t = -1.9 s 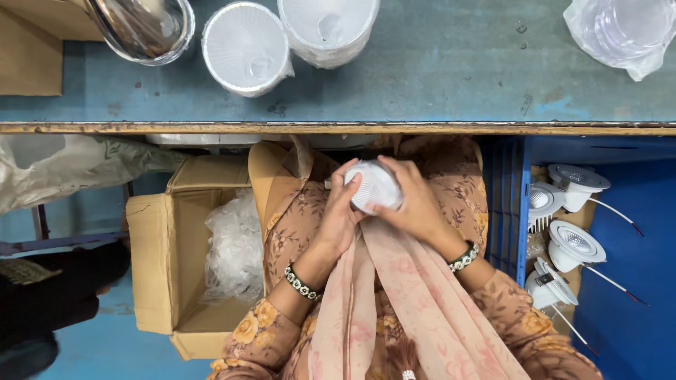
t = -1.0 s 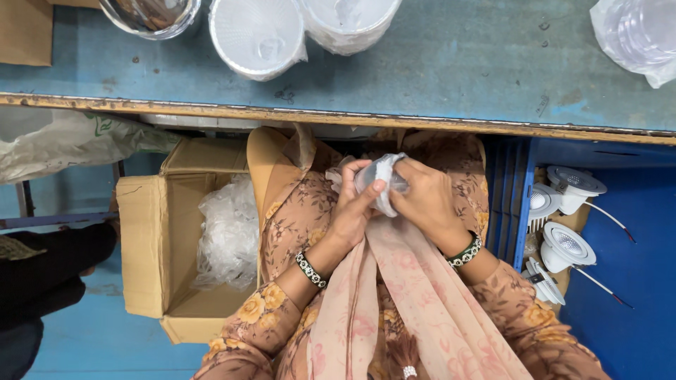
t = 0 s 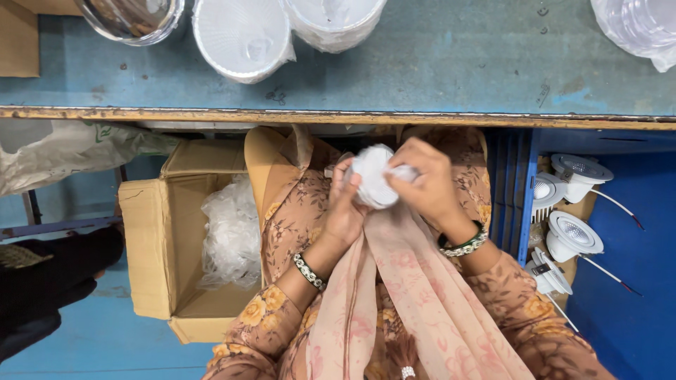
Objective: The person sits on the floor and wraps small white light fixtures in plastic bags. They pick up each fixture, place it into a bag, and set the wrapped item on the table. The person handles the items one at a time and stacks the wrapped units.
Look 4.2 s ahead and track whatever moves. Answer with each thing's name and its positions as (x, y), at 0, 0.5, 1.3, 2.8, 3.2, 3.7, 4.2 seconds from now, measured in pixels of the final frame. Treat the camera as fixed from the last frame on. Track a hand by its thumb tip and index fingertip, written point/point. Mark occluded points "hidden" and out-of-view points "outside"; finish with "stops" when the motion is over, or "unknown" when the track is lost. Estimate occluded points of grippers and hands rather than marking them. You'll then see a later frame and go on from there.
silver cone reflector with white interior: (375, 176) (407, 187) (475, 203) (432, 190) (394, 177) (376, 164) (360, 159)
silver cone reflector with white interior: hidden (358, 198) (375, 205) (477, 4) stops
crumpled wad of clear plastic bags: (402, 173) (465, 194) (492, 150) (477, 179) (438, 197) (431, 191) (403, 203)
clear plastic bag: hidden (430, 178) (484, 198) (438, 190) (393, 177) (396, 160) (378, 175)
left hand: (355, 176)/(357, 161) (333, 179)/(367, 166) (327, 213)/(362, 146) (440, 206)/(413, 128) (374, 159)/(385, 151) (353, 153)/(359, 137) (330, 142)/(343, 135)
right hand: (391, 176)/(392, 169) (467, 161)/(459, 165) (493, 139)/(488, 150) (486, 147)/(478, 155) (449, 152)/(446, 159) (405, 185)/(413, 171) (395, 201)/(389, 195)

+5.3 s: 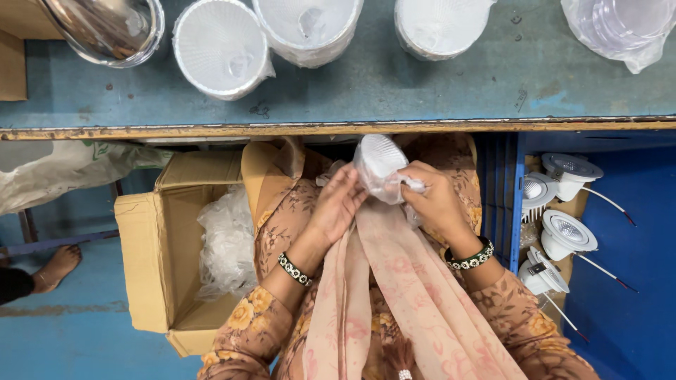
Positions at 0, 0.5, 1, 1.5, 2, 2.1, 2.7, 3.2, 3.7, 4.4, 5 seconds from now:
silver cone reflector with white interior: (380, 166) (422, 198) outside outside outside outside hidden hidden hidden hidden hidden
silver cone reflector with white interior: (441, 23) (441, 23) (441, 23) (441, 23) (468, 4) (469, 7) outside (454, 117) (361, 189) (374, 190) (368, 184)
crumpled wad of clear plastic bags: (414, 187) (478, 208) outside (537, 13) (485, 54) (493, 54) (473, 61) (510, 185) (372, 221) (388, 203) (400, 188)
clear plastic bag: (378, 182) (357, 169) (337, 211) (332, 211) (351, 218) (354, 221) (355, 224) (357, 233) (349, 233) (367, 239) (362, 232)
clear plastic bag: hidden hidden hidden hidden hidden hidden hidden (448, 113) (362, 191) (374, 190) (366, 190)
left hand: (353, 173)/(360, 165) (319, 167)/(316, 166) (307, 178)/(307, 179) (326, 169)/(322, 160) (370, 192)/(371, 182) (374, 193)/(374, 184) (375, 197)/(374, 189) (371, 197)/(384, 183) (331, 169)/(364, 173) (379, 193)/(375, 177) (356, 176)/(359, 171)
right hand: (401, 189)/(393, 179) (463, 197)/(456, 192) outside (488, 28)/outside (444, 60)/(477, 47) (444, 67)/(480, 47) (449, 48)/(456, 48) (465, 154)/(470, 155) (364, 223)/(359, 209) (385, 199)/(382, 189) (386, 186)/(388, 183)

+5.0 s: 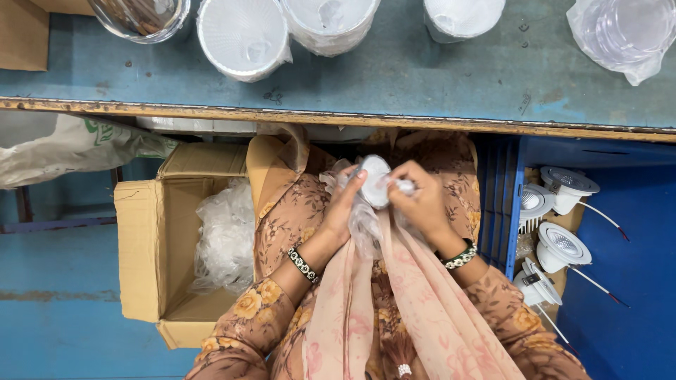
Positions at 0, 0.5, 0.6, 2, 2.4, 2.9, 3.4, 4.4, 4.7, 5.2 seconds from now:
silver cone reflector with white interior: (373, 182) (355, 163) (355, 167) (369, 175) (371, 180) outside hidden hidden hidden hidden
crumpled wad of clear plastic bags: (405, 187) (419, 201) (426, 199) (389, 200) (404, 194) (571, 106) (478, 143) (366, 187) (371, 192) (499, 93)
clear plastic bag: (363, 229) (358, 210) (355, 214) (363, 226) (357, 219) (345, 197) (351, 204) (361, 209) hidden hidden
clear plastic bag: (370, 187) (368, 167) (371, 174) (372, 188) (379, 198) (373, 163) (379, 175) (363, 176) hidden hidden
left hand: (360, 173)/(363, 169) (327, 161)/(347, 163) (324, 162)/(332, 159) (362, 175)/(359, 163) (351, 172)/(351, 173) (338, 165)/(341, 162) (347, 171)/(352, 175) (354, 154)/(347, 137) (351, 148)/(346, 134) (361, 194)/(363, 188)
right hand: (391, 184)/(393, 181) (405, 200)/(405, 199) (405, 195)/(407, 193) (381, 205)/(377, 187) (385, 195)/(381, 193) (569, 67)/(575, 75) unknown

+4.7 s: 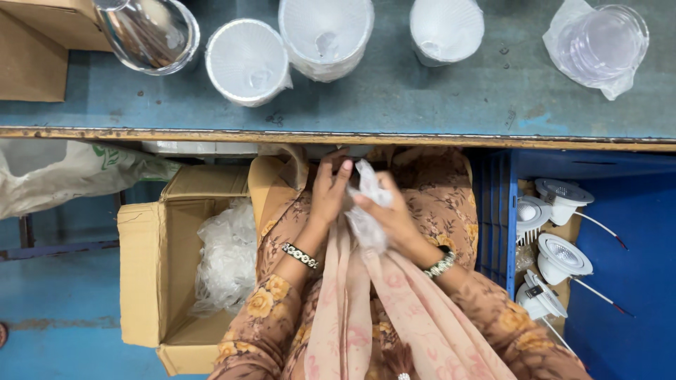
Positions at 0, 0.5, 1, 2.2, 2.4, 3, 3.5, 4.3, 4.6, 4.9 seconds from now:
silver cone reflector with white interior: (447, 30) (447, 30) (400, 135) (372, 182) (365, 188) (364, 183) (362, 181) (383, 176) outside outside
crumpled wad of clear plastic bags: (369, 206) (483, 112) (430, 201) (389, 216) (395, 221) (406, 217) (376, 218) (429, 225) (582, 72) outside
clear plastic bag: hidden hidden (402, 139) (376, 176) (364, 182) (368, 198) (362, 181) (330, 169) (312, 192) (324, 207)
left hand: (349, 165)/(344, 152) (360, 209)/(361, 203) (358, 198)/(361, 162) (366, 188)/(360, 173) (346, 182)/(346, 172) (335, 176)/(341, 163) (349, 181)/(348, 170) (299, 165)/(301, 165) (275, 168)/(277, 167) (300, 175)/(302, 177)
right hand: (363, 196)/(366, 181) (467, 85)/(492, 52) (418, 182)/(419, 175) (379, 209)/(378, 195) (375, 210)/(375, 206) (383, 206)/(378, 201) (368, 217)/(370, 204) (407, 206)/(412, 207) (589, 42)/(603, 49) outside

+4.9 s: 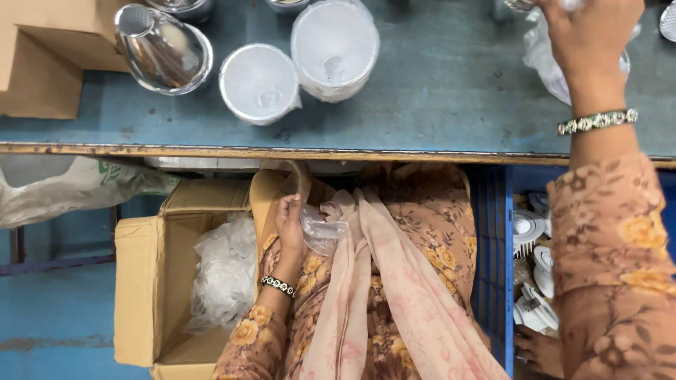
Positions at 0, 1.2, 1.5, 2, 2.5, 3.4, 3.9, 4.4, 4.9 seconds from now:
silver cone reflector with white interior: (523, 6) (513, 21) (513, 21) hidden hidden hidden hidden hidden hidden
silver cone reflector with white interior: (335, 45) (348, 47) (355, 54) (423, 52) (424, 64) (500, 61) (367, 211) (372, 215) (357, 206)
crumpled wad of clear plastic bags: (544, 37) (391, 100) (408, 101) (450, 116) (453, 126) (500, 130) (393, 245) (383, 236) (396, 241)
clear plastic bag: (321, 229) (326, 228) (330, 229) (359, 246) (363, 256) (352, 257) (369, 272) (380, 272) (362, 255)
clear plastic bag: hidden hidden hidden hidden hidden (496, 60) (366, 221) (374, 214) (361, 215)
left hand: (297, 198)/(299, 200) (316, 202)/(314, 196) (312, 210)/(322, 201) (349, 211)/(357, 202) (361, 226)/(370, 216) (355, 217)/(360, 212) (339, 208)/(362, 181) (374, 221)/(368, 197) (338, 200)/(344, 192)
right hand: (541, 13)/(562, 1) (362, 70)/(374, 70) (390, 56)/(406, 56) (471, 49)/(465, 55) (423, 108)/(441, 96) (501, 96)/(506, 98) (372, 249)/(374, 233) (381, 233)/(377, 215) (373, 232)/(372, 226)

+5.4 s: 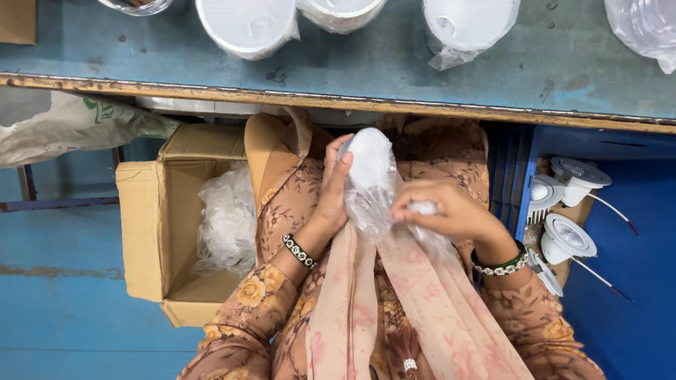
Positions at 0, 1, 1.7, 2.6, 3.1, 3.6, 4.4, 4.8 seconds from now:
silver cone reflector with white interior: (370, 164) (372, 158) (376, 152) (382, 155) (527, 126) hidden hidden hidden
silver cone reflector with white interior: (470, 19) (470, 19) (470, 19) (470, 19) (470, 19) (470, 19) (471, 74) (388, 164)
crumpled wad of clear plastic bags: (428, 222) (403, 194) (399, 184) (417, 183) (548, 190) (522, 171) (484, 144) (401, 197)
clear plastic bag: (370, 216) (372, 215) (380, 215) (374, 214) (316, 171) (336, 189) (355, 211) (372, 225)
clear plastic bag: (373, 185) (379, 158) (375, 171) (385, 193) (312, 157) hidden hidden hidden
left hand: (350, 156)/(352, 137) (352, 154)/(349, 144) (350, 151)/(358, 135) (357, 156)/(357, 161) (279, 139)/(279, 137) (313, 148)/(315, 153) (358, 166)/(367, 158) (381, 173)/(373, 137)
right hand: (398, 212)/(393, 208) (387, 186)/(381, 170) (389, 185)/(385, 172) (396, 178)/(403, 176) (539, 152)/(552, 150) unknown

